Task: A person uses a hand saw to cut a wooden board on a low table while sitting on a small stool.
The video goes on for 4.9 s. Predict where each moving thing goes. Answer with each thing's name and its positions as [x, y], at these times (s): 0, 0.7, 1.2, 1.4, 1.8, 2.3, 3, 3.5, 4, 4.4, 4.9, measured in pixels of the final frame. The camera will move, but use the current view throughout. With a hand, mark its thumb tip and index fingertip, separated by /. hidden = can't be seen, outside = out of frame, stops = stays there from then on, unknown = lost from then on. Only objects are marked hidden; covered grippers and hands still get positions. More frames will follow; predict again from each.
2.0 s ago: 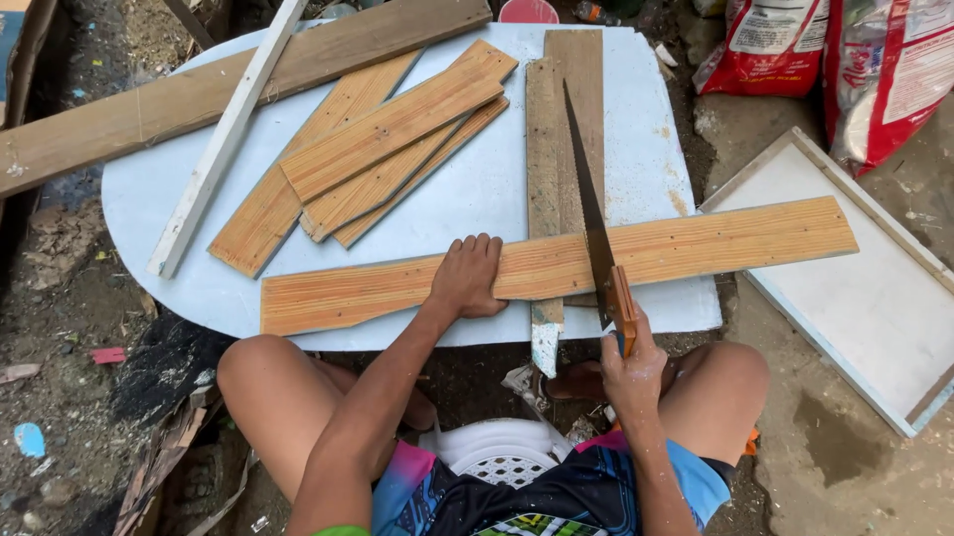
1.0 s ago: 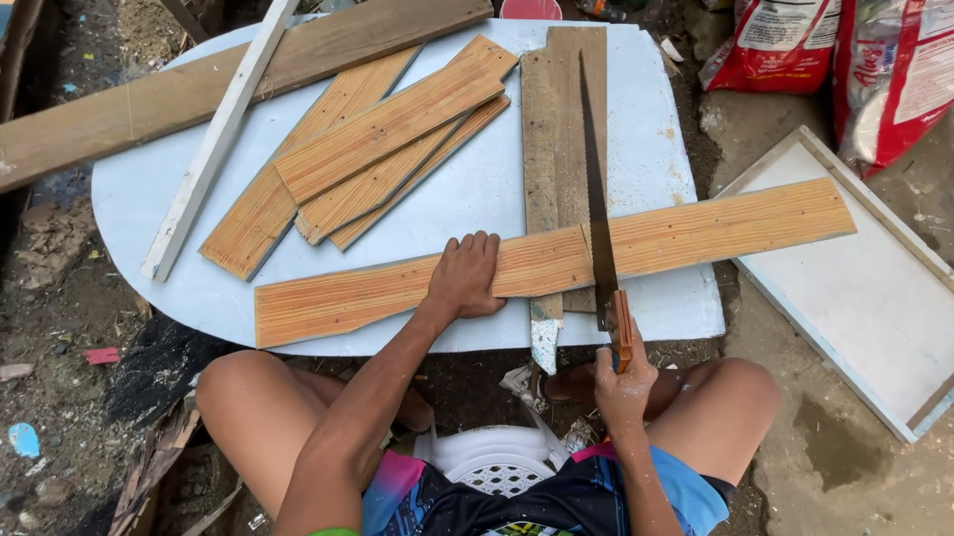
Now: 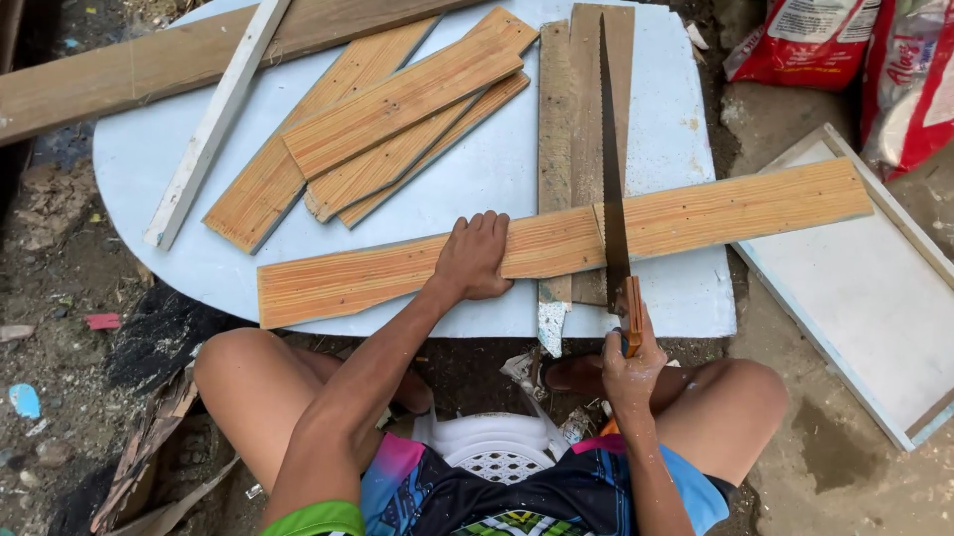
hand saw with orange handle: [619, 223] [620, 339] [619, 246] [619, 237] [649, 371] [610, 262] [609, 234] [626, 291] [604, 214] [638, 347] [599, 219]
long light wooden board: [566, 243] [558, 264] [559, 258] stops
right hand: [619, 334]/[636, 301] [626, 435]/[646, 400] [620, 348]/[629, 325] [618, 354]/[618, 345] [682, 467]/[660, 427] [630, 367]/[639, 326] [624, 321]/[630, 286] [644, 372]/[648, 345] [619, 300]/[623, 265] [651, 467]/[679, 424] [611, 303]/[622, 271]

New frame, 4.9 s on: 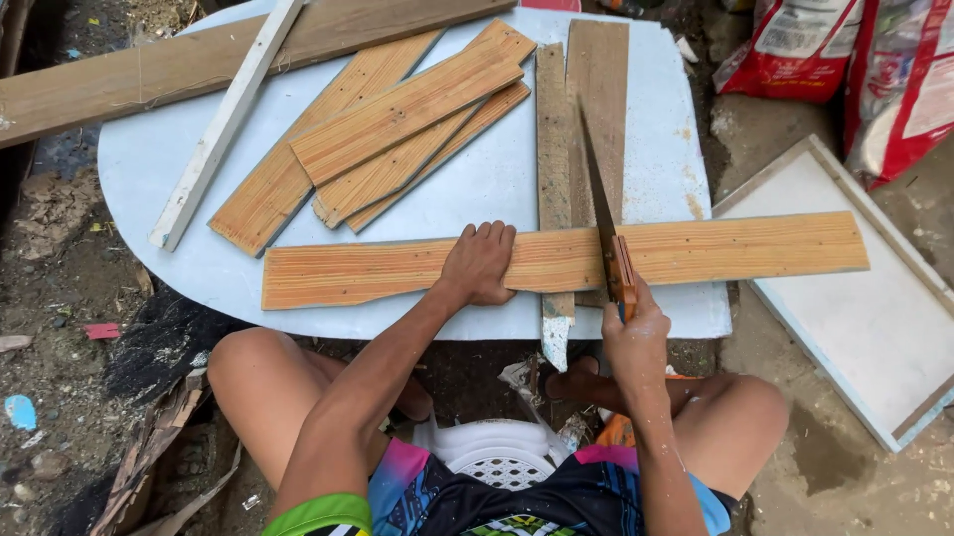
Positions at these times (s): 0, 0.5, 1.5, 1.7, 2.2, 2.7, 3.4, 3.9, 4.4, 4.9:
hand saw with orange handle: [605, 226] [650, 387] [614, 242] [611, 245] [641, 379] [619, 290] [658, 392] [625, 249] [632, 351] [632, 231]
long light wooden board: [565, 259] [577, 259] [575, 259] [577, 262] [578, 261] [575, 264] [576, 263] [583, 265] [583, 262] [595, 269]
left hand: [519, 290]/[509, 244] [519, 288]/[510, 241] [545, 286]/[504, 238] [551, 280]/[499, 245] [549, 264]/[498, 251] [506, 225]/[499, 257] [512, 229]/[505, 251] [512, 227]/[503, 254] [511, 222]/[503, 253] [518, 222]/[514, 251]
right hand: [618, 308]/[627, 277] [672, 483]/[657, 465] [626, 315]/[614, 331] [623, 330]/[611, 351] [677, 482]/[654, 483] [644, 381]/[629, 396] [654, 397]/[633, 430] [645, 332]/[626, 356] [660, 441]/[644, 449] [642, 317]/[621, 343]

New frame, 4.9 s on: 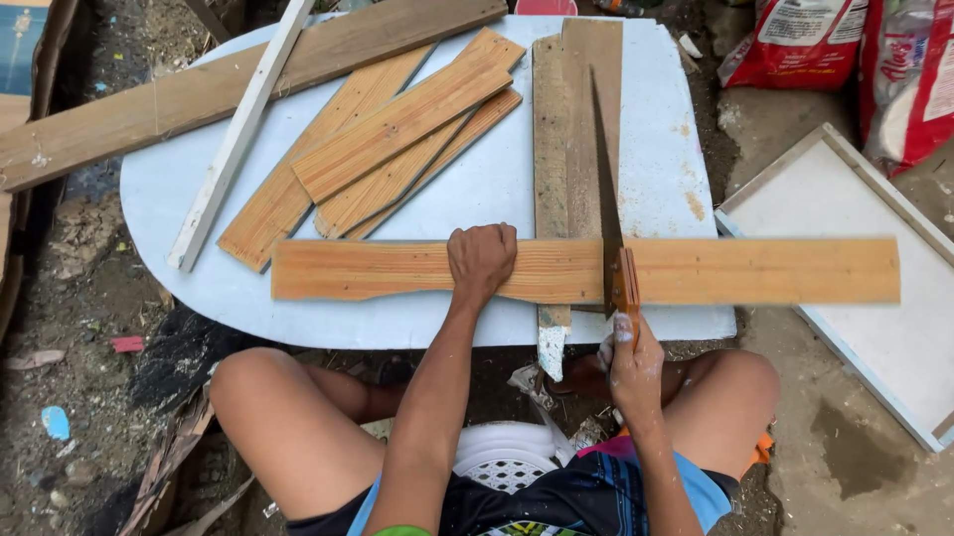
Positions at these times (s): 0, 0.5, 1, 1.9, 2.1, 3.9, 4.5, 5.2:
hand saw with orange handle: [613, 231] [617, 236] [636, 268] [791, 221] [727, 288] hidden [607, 305] [603, 252]
long light wooden board: [581, 271] [585, 275] [595, 282] [577, 286] [544, 264] [556, 269] stops
left hand: [502, 229]/[500, 258] [506, 225]/[505, 253] [502, 234]/[497, 252] [515, 228]/[502, 255] [493, 200]/[478, 238] [498, 231]/[489, 258] [486, 226]/[482, 262] [486, 231]/[488, 261]
right hand: [627, 317]/[610, 344] [622, 326]/[602, 350] [639, 355]/[637, 370] [766, 443]/[761, 427] [717, 431]/[708, 449] unknown

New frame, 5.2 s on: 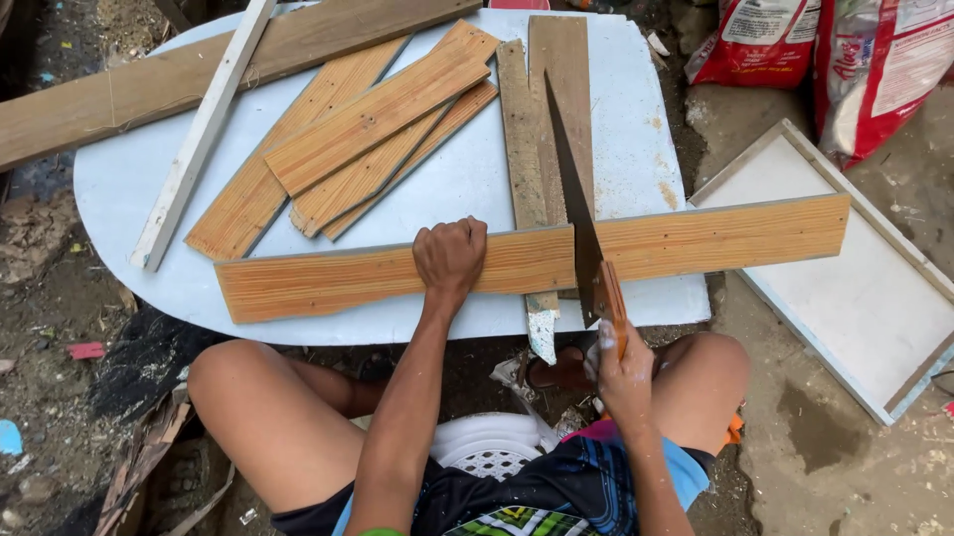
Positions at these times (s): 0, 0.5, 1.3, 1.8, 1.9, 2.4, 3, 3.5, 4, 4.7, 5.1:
hand saw with orange handle: [586, 238] [637, 373] [604, 291] [579, 226] [578, 223] [619, 358] [578, 232] [629, 355] [580, 232] [621, 335] [592, 258]
long light wooden board: [540, 259] [546, 254] [530, 235] [534, 239] [538, 239] [541, 238] [532, 234] [541, 233] [540, 236] [532, 233] [541, 236]
left hand: [470, 219]/[471, 250] [471, 215]/[469, 250] [461, 203]/[465, 232] [462, 206]/[465, 238] [462, 206]/[465, 237] [465, 204]/[465, 235] [461, 203]/[461, 233] [467, 194]/[465, 222] [463, 205]/[467, 230] [461, 202]/[467, 226] [466, 206]/[465, 234]
right hand: [602, 319]/[589, 345] [683, 493]/[684, 469] unknown

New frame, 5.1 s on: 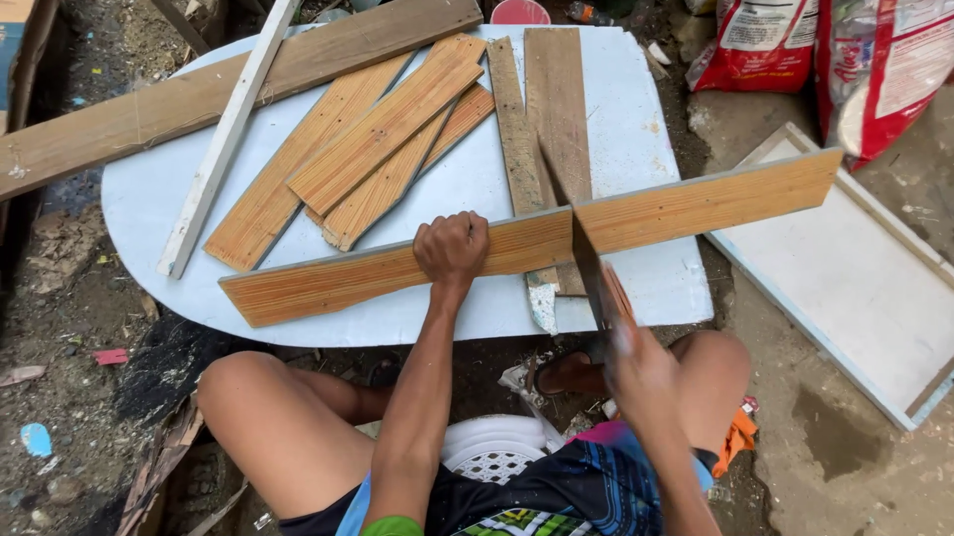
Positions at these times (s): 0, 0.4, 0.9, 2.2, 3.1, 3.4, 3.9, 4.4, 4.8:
hand saw with orange handle: [589, 261] [573, 221] hidden [577, 237] [653, 386] [591, 254] [576, 241] [586, 267] [589, 277]
long light wooden board: [540, 240] [540, 235] [541, 236] [532, 221] [538, 224] [533, 215] [527, 218] [528, 244] [533, 248]
left hand: [466, 212]/[466, 239] [462, 208]/[464, 235] [466, 206]/[472, 232] [467, 193]/[469, 217] [465, 192]/[469, 218] [467, 190]/[463, 223] [462, 188]/[460, 223] [467, 206]/[465, 236] [492, 211]/[475, 231]
right hand: [631, 348]/[624, 339] [592, 325]/[584, 345] unknown

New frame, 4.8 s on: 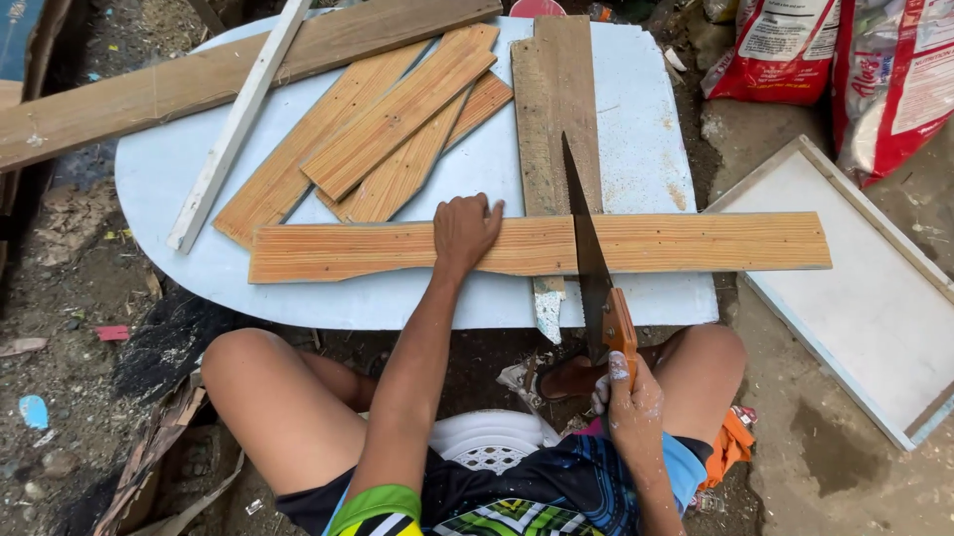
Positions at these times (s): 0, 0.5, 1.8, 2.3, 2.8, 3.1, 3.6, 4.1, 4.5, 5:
hand saw with orange handle: [595, 275] [606, 283] [617, 284] [605, 280] [595, 305] [592, 301] [584, 253] [588, 261] [591, 265] [598, 265]
left hand: [500, 206]/[481, 226] [479, 258]/[501, 227] [524, 241]/[488, 274] [506, 254]/[498, 265] [506, 240]/[498, 243] [556, 234]/[540, 235] [554, 233]/[542, 230] [560, 245]/[542, 234] [563, 250]/[543, 238] [564, 251]/[544, 237]
right hand: [614, 355]/[605, 378] [607, 380]/[605, 387] [619, 392]/[617, 396] [607, 379]/[611, 401] [599, 400]/[599, 411] [598, 389]/[600, 412] [590, 344]/[590, 355] [596, 348]/[593, 353] [605, 357]/[606, 361] [634, 350]/[630, 347]

